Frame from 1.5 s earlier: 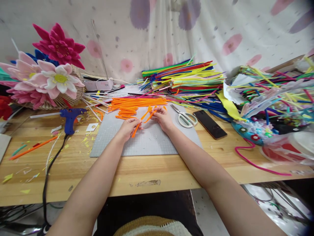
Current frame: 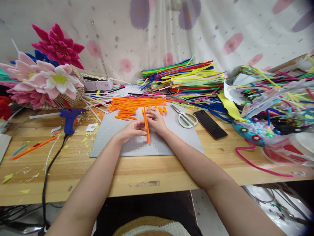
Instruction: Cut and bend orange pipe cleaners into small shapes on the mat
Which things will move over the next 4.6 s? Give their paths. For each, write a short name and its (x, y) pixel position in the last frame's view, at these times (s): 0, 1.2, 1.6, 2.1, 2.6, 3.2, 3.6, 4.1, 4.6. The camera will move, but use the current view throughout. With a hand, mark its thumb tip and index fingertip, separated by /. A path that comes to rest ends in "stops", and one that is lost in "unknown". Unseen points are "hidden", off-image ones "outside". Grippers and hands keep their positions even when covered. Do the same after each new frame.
orange pipe cleaner bundle: (147, 126) (140, 126) (142, 124) (142, 123) (140, 119) (134, 120) (135, 120) (133, 121) (137, 119)
left hand: (147, 134)/(148, 126) (134, 112)/(136, 113) (138, 112)/(138, 114) (138, 112)/(138, 114) (133, 109)/(133, 112) (124, 107)/(127, 112) (129, 111)/(132, 112) (127, 113)/(128, 113) (135, 109)/(136, 111)
right hand: (146, 118)/(144, 114) (141, 126)/(144, 121) (142, 120)/(144, 119) (141, 115)/(144, 119) (143, 116)/(144, 120) (139, 125)/(145, 129) (137, 124)/(143, 130) (137, 127)/(142, 133) (140, 126)/(142, 130)

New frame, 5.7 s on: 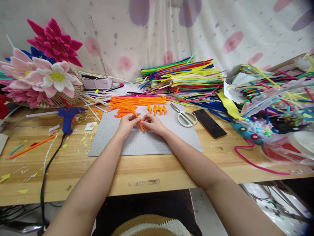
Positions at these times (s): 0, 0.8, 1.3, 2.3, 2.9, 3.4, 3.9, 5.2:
orange pipe cleaner bundle: (138, 119) (138, 118) (139, 119) (138, 120) (139, 119) (138, 119) (138, 118) (131, 112)
right hand: (140, 122)/(143, 122) (140, 125)/(143, 120) (140, 123)/(141, 118) (139, 123)/(141, 120) (141, 119)/(142, 119) (140, 123)/(142, 120) (138, 118)/(141, 120) (132, 111)/(134, 120)

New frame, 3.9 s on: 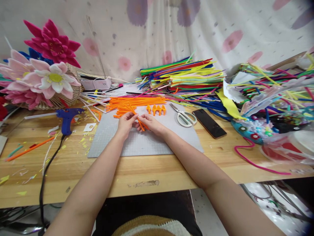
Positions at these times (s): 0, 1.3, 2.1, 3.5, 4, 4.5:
orange pipe cleaner bundle: (137, 119) (130, 112) (135, 117) (137, 118) (138, 114) (140, 114)
right hand: (138, 119)/(140, 121) (132, 112)/(133, 120) (134, 114)/(132, 120) (135, 118)/(135, 122) (137, 116)/(140, 119) (144, 109)/(146, 111)

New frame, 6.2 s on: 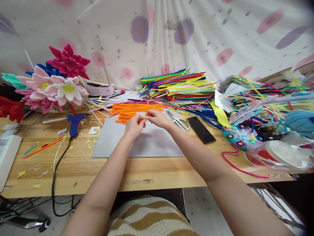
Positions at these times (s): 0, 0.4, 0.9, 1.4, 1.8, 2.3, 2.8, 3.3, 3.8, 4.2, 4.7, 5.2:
orange pipe cleaner bundle: (146, 117) (143, 118) (141, 128) (145, 118) (141, 123) (139, 122) (139, 122) (145, 119) (144, 120) (140, 119) (142, 120) (142, 123)
left hand: (145, 120)/(145, 122) (143, 122)/(142, 124) (143, 124)/(143, 124) (144, 124)/(144, 124) (142, 117)/(141, 118) (138, 117)/(138, 118) (131, 116)/(134, 115) (137, 120)/(139, 119) (142, 122)/(144, 122) (144, 123)/(145, 126) (139, 117)/(140, 116) (141, 118)/(140, 121)
right hand: (146, 118)/(148, 119) (144, 118)/(146, 117) (143, 121)/(147, 123) (147, 121)/(147, 123) (143, 114)/(143, 117) (140, 119)/(139, 122) (139, 122)/(139, 126) (146, 119)/(147, 121) (146, 118)/(146, 121) (142, 121)/(140, 122) (142, 119)/(143, 123) (141, 120)/(141, 126)

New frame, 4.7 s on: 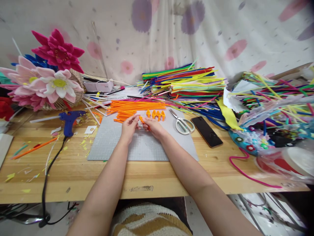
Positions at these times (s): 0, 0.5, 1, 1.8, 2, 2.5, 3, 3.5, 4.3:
left hand: (139, 117)/(140, 116) (141, 118)/(140, 121) (140, 118)/(138, 123) (142, 121)/(137, 125) (141, 119)/(138, 124) (136, 115)/(134, 118) (142, 116)/(143, 118) (148, 123)/(150, 125) (146, 122)/(148, 123)
right hand: (142, 118)/(143, 123) (141, 120)/(141, 127) (140, 123)/(142, 127) (141, 124)/(144, 129) (141, 124)/(143, 129) (141, 123)/(140, 128) (139, 124)/(141, 129) (145, 117)/(148, 121) (145, 119)/(150, 123)

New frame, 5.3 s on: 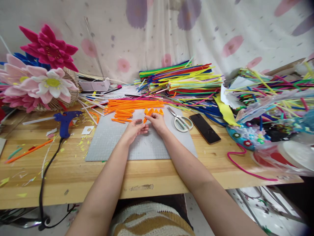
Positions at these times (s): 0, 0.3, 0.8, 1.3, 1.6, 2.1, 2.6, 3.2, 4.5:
left hand: (147, 124)/(143, 120) (148, 124)/(144, 122) (143, 120)/(142, 121) (140, 119)/(138, 117) (144, 121)/(143, 118) (145, 120)/(144, 120) (144, 118)/(142, 120) (145, 122)/(145, 123) (145, 118)/(145, 118)
right hand: (145, 115)/(151, 120) (146, 114)/(153, 119) (144, 118)/(150, 121) (142, 117)/(149, 121) (143, 115)/(150, 120) (142, 117)/(149, 121) (142, 117)/(143, 118) (143, 119)/(145, 122) (145, 113)/(148, 116)

